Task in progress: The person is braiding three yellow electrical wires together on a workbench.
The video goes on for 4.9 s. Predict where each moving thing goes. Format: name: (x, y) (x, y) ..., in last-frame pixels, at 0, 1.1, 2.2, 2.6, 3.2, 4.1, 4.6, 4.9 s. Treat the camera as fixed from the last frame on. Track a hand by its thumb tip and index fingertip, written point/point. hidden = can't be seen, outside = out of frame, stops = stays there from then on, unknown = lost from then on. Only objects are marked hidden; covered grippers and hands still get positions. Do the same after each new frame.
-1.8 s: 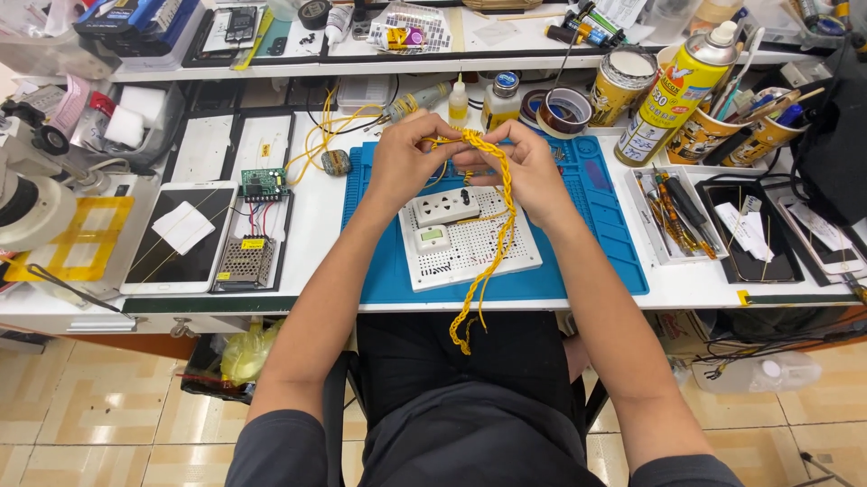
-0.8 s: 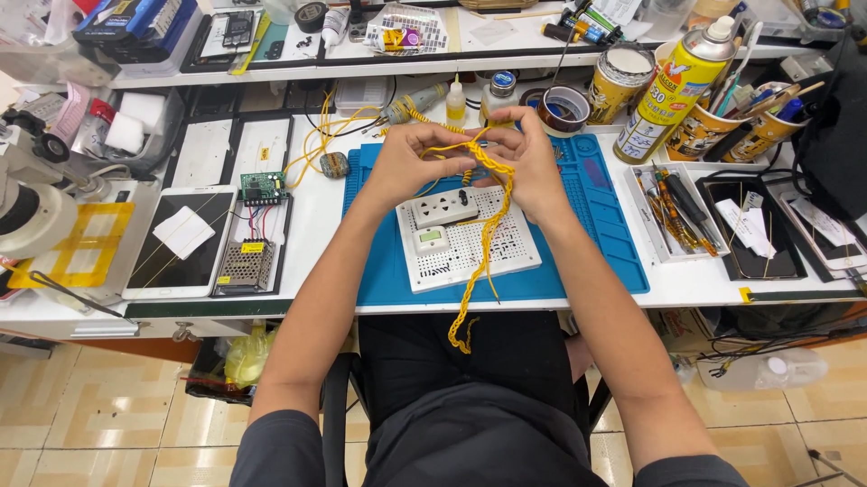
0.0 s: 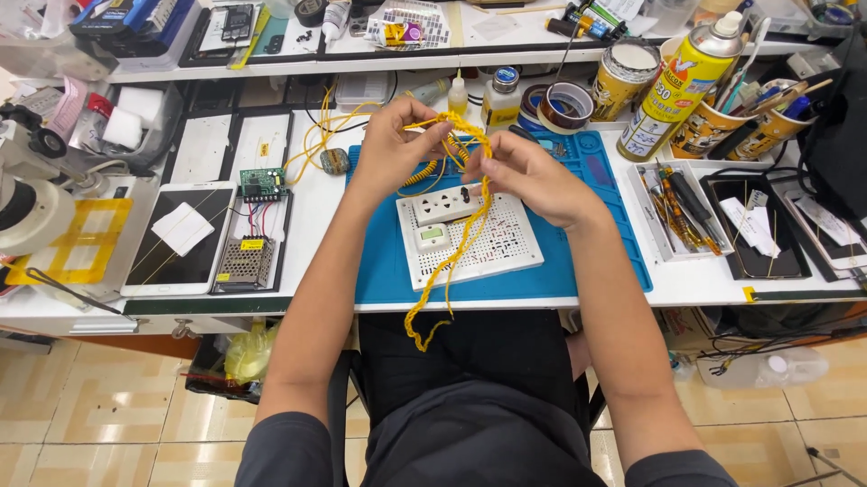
braided yellow electrical wires: (485, 192) (491, 218) (505, 203) (506, 203) (507, 212) (533, 185) (498, 195) (494, 197)
left hand: (447, 125)/(441, 119) (458, 159)/(457, 154) (459, 143)/(469, 146) (445, 119)/(473, 134) (474, 160)/(468, 148) (421, 179)/(422, 166) (416, 107)/(371, 54) (477, 165)/(470, 137)
right hand: (481, 160)/(476, 167) (472, 153)/(475, 175) (486, 133)/(478, 130) (496, 123)/(486, 121) (478, 141)/(472, 135) (526, 111)/(521, 111) (477, 142)/(475, 143) (472, 146)/(469, 142)

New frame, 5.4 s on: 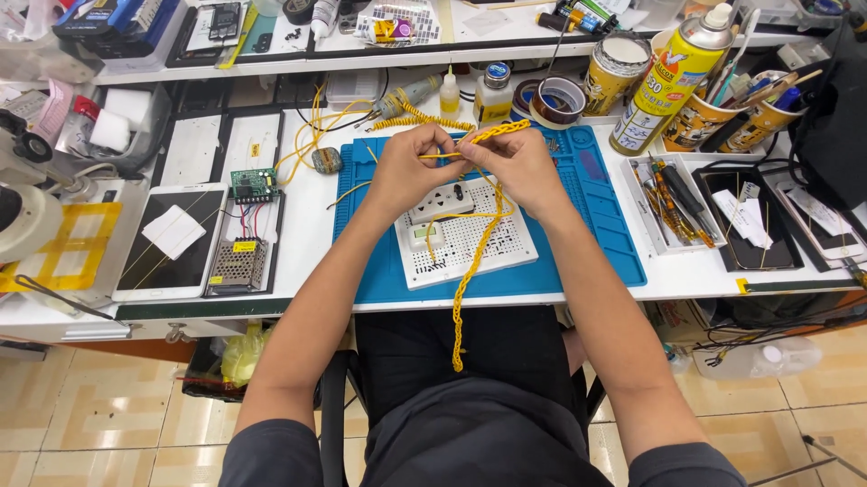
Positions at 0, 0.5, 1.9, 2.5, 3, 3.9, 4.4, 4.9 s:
left hand: (469, 164)/(453, 156) (460, 167)/(451, 158) (478, 186)/(479, 177) (490, 183)/(481, 161) (488, 180)/(480, 161) (459, 155)/(462, 145) (442, 141)/(463, 138) (436, 137)/(455, 136)
right hand: (463, 147)/(460, 148) (464, 147)/(463, 146) (463, 142)/(465, 151) (470, 131)/(468, 138) (473, 129)/(467, 144) (471, 141)/(463, 127) (478, 135)/(470, 127) (468, 142)/(463, 123)

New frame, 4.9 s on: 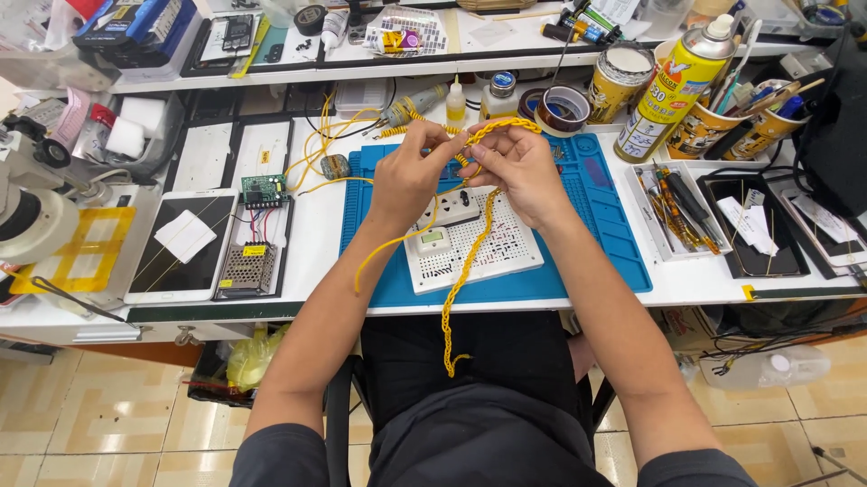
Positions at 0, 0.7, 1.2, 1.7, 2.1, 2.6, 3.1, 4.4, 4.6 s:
left hand: (442, 143)/(460, 142) (457, 147)/(474, 132) (471, 161)/(469, 139) (468, 173)/(465, 149) (449, 154)/(455, 146) (464, 179)/(459, 164) (456, 168)/(447, 165) (453, 151)/(441, 153) (454, 149)/(435, 145)
right hand: (473, 147)/(469, 129) (483, 137)/(481, 121) (472, 151)/(466, 132) (463, 164)/(456, 144) (469, 171)/(460, 147) (464, 168)/(458, 156) (467, 160)/(463, 147) (478, 148)/(467, 136) (474, 157)/(470, 143)

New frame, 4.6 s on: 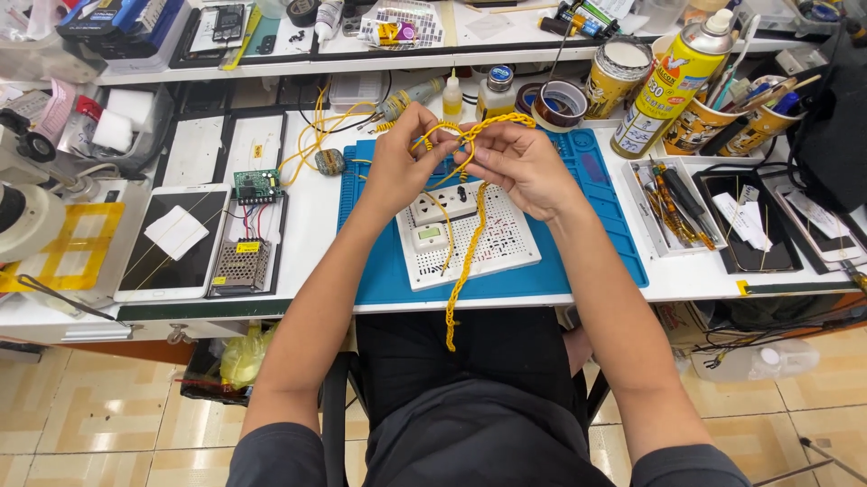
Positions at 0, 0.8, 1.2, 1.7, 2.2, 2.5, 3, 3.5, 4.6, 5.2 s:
braided yellow electrical wires: (481, 195) (488, 192) (496, 194) (534, 202) (528, 199) (505, 211) (490, 214) (493, 218) (509, 211) (525, 217)
left hand: (453, 142)/(434, 139) (468, 160)/(447, 147) (450, 159)/(468, 140) (461, 162)/(487, 174) (440, 137)/(435, 153) (472, 158)/(478, 160) (458, 176)/(447, 179) (447, 170)/(447, 186) (466, 162)/(464, 156) (467, 152)/(471, 136)
right hand: (474, 151)/(470, 136) (466, 155)/(465, 131) (475, 144)/(467, 128) (529, 107)/(522, 105) (515, 112)/(510, 109) (479, 144)/(469, 135) (468, 173)/(456, 165) (467, 178)/(453, 170) (474, 149)/(460, 152) (481, 133)/(478, 132)

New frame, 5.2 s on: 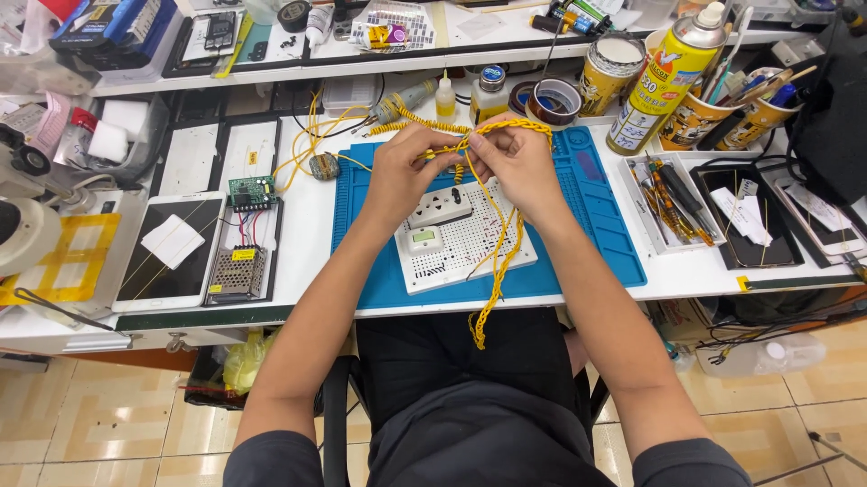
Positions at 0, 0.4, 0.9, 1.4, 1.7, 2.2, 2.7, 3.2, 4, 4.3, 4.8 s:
braided yellow electrical wires: (519, 216) (519, 216) (519, 217) (523, 220) (524, 218) (524, 224) (524, 234) (524, 238) (510, 222) (507, 220) (490, 210)
left hand: (459, 153)/(462, 137) (455, 152)/(460, 138) (454, 156)/(457, 144) (455, 159)/(457, 145) (453, 156)/(458, 147) (453, 165)/(456, 149) (452, 161)/(455, 145) (459, 170)/(460, 143) (447, 170)/(450, 146) (445, 170)/(452, 148) (443, 146)/(449, 140)
right hand: (472, 134)/(470, 133) (470, 135)/(470, 133) (464, 148)/(466, 143) (464, 148)/(465, 143) (467, 146)/(469, 141) (462, 157)/(461, 149) (462, 148)/(466, 145) (463, 146)/(468, 142) (467, 164)/(456, 149) (471, 162)/(455, 147) (463, 164)/(459, 146)

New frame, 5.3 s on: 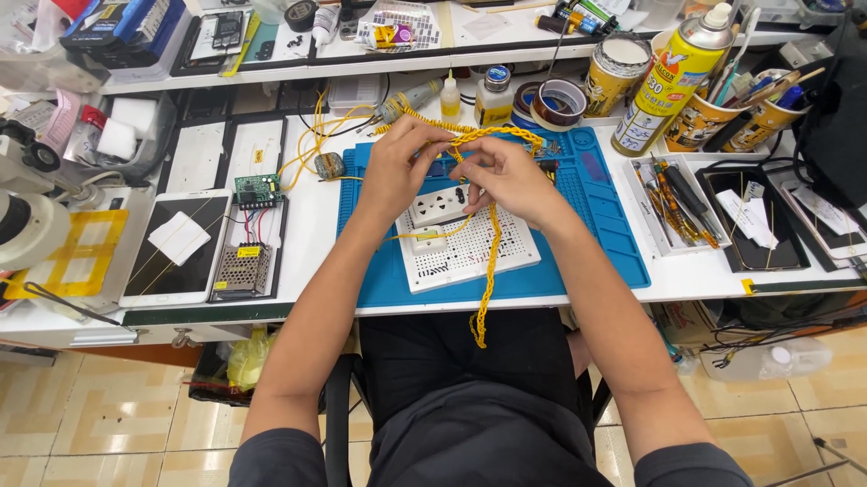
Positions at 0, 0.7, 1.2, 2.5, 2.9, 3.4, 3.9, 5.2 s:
left hand: (444, 142)/(452, 137) (449, 142)/(458, 140) (447, 137)/(461, 131) (459, 147)/(468, 134) (455, 146)/(462, 136) (451, 146)/(451, 123) (456, 148)/(454, 146) (454, 159)/(460, 141)
right hand: (462, 169)/(452, 149) (461, 150)/(462, 149) (469, 142)/(461, 154) (474, 135)/(466, 140) (475, 139)/(465, 135) (463, 155)/(453, 147) (459, 162)/(462, 151) (457, 155)/(460, 143)

